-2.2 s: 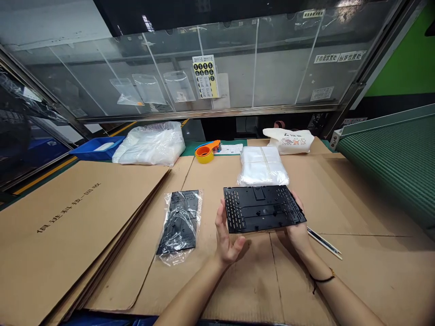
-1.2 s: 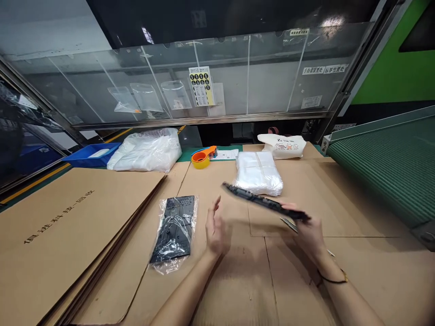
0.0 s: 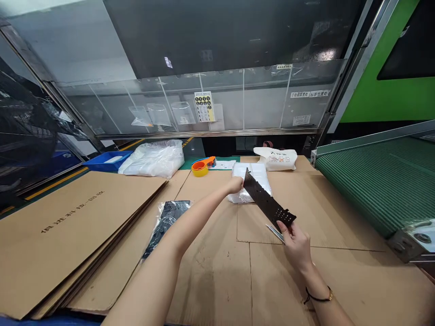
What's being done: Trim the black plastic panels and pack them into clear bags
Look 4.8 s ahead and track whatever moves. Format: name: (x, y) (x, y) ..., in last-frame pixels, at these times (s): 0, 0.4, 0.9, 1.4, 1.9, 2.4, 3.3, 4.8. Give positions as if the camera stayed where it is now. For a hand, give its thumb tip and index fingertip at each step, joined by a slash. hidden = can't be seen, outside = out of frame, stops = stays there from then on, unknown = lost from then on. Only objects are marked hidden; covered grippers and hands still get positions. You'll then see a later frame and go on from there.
black plastic panel: (267, 201) (269, 203) (268, 202) (272, 201) (258, 228) (245, 253) (243, 235) (166, 228)
clear plastic bag: hidden hidden hidden (238, 187) (237, 212) (221, 228) (241, 242) (172, 232)

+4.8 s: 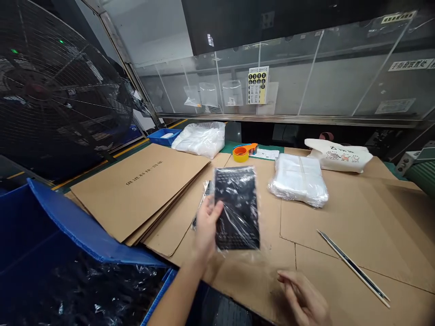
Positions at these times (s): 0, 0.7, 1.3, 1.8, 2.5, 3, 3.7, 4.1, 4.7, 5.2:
black plastic panel: (237, 208) (215, 205) (214, 203) (216, 203) (220, 200) stops
clear plastic bag: (236, 213) (216, 207) (214, 204) (215, 204) (221, 201) stops
black plastic panel: hidden hidden hidden hidden hidden hidden outside (302, 201) (291, 221) (291, 217)
left hand: (225, 200)/(221, 193) (210, 194)/(206, 183) (225, 203)/(216, 192) (228, 200)/(217, 187) (301, 261)/(309, 264) (300, 261)/(309, 263) (301, 258)/(310, 261) (275, 214)/(278, 205) (264, 214)/(269, 207) (251, 204)/(268, 204)

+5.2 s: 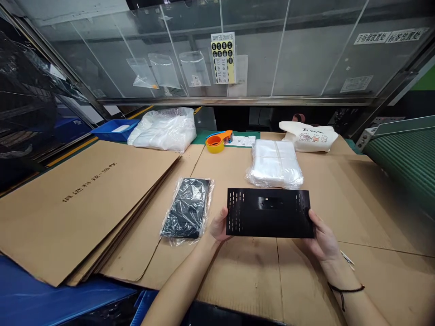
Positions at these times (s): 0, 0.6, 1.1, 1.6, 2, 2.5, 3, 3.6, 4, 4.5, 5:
black plastic panel: (270, 213) (271, 206) (273, 207) (261, 210) (268, 204) (271, 206) (274, 207) (277, 209) (274, 209) (323, 183) (341, 184)
left hand: (227, 206)/(247, 200) (226, 200)/(249, 200) (235, 194)/(241, 197) (230, 198)/(231, 188) (242, 209)/(228, 185) (246, 215)/(229, 189) (251, 224)/(230, 192) (246, 215)/(232, 189) (235, 196)/(241, 191) (243, 200)/(246, 197) (260, 177)/(265, 181)
right hand: (308, 210)/(301, 206) (310, 207)/(301, 205) (315, 211)/(296, 208) (287, 221)/(285, 213) (290, 217)/(313, 195) (295, 217)/(316, 195) (297, 214)/(311, 195) (290, 214)/(299, 198) (302, 208)/(290, 208) (338, 202)/(338, 197) (344, 202)/(344, 196)

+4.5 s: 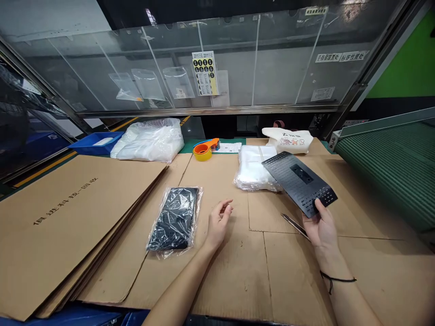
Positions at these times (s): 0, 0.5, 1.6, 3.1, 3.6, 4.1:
black plastic panel: (299, 182) (310, 182) (288, 190) (274, 233) (269, 233) (265, 234)
clear plastic bag: hidden hidden (252, 172) (232, 196) (236, 206) (234, 211)
left hand: (229, 205)/(233, 202) (246, 181)/(251, 185) (257, 172)/(253, 173) (242, 195)/(249, 194) (247, 217)/(248, 203) (245, 223)/(246, 209)
right hand: (314, 198)/(315, 194) (318, 197)/(319, 193) (297, 210)/(292, 206) (296, 243)/(293, 240) unknown

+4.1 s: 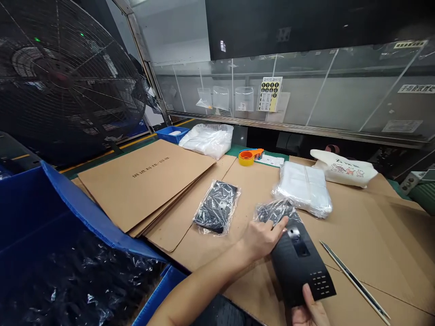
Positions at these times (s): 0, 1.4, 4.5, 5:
black plastic panel: (298, 252) (293, 226) (249, 212) (249, 212)
clear plastic bag: (275, 215) (294, 228) (248, 216) (248, 216)
left hand: (284, 229)/(286, 217) (279, 268)/(284, 270) unknown
right hand: (299, 283)/(292, 279) (293, 255)/(289, 260) unknown

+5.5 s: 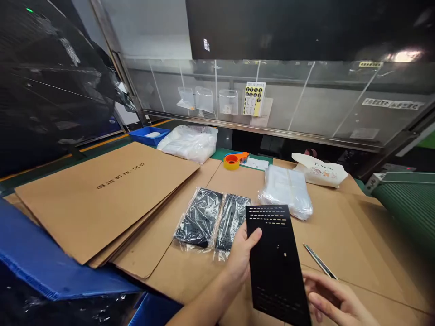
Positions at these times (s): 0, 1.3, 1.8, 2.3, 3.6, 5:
black plastic panel: (276, 263) (263, 290) (262, 290) (261, 290) hidden (288, 220)
silver utility knife: (322, 264) (288, 246) (286, 248) (287, 246) (300, 257) (359, 278)
left hand: (265, 228)/(266, 220) (267, 249)/(270, 259) (265, 250)/(269, 260) (264, 251)/(268, 260) unknown
right hand: (313, 290)/(297, 272) (300, 259)/(290, 243) (300, 260)/(290, 244) (300, 260)/(290, 245) (307, 263)/(296, 253) (327, 230)/(320, 228)

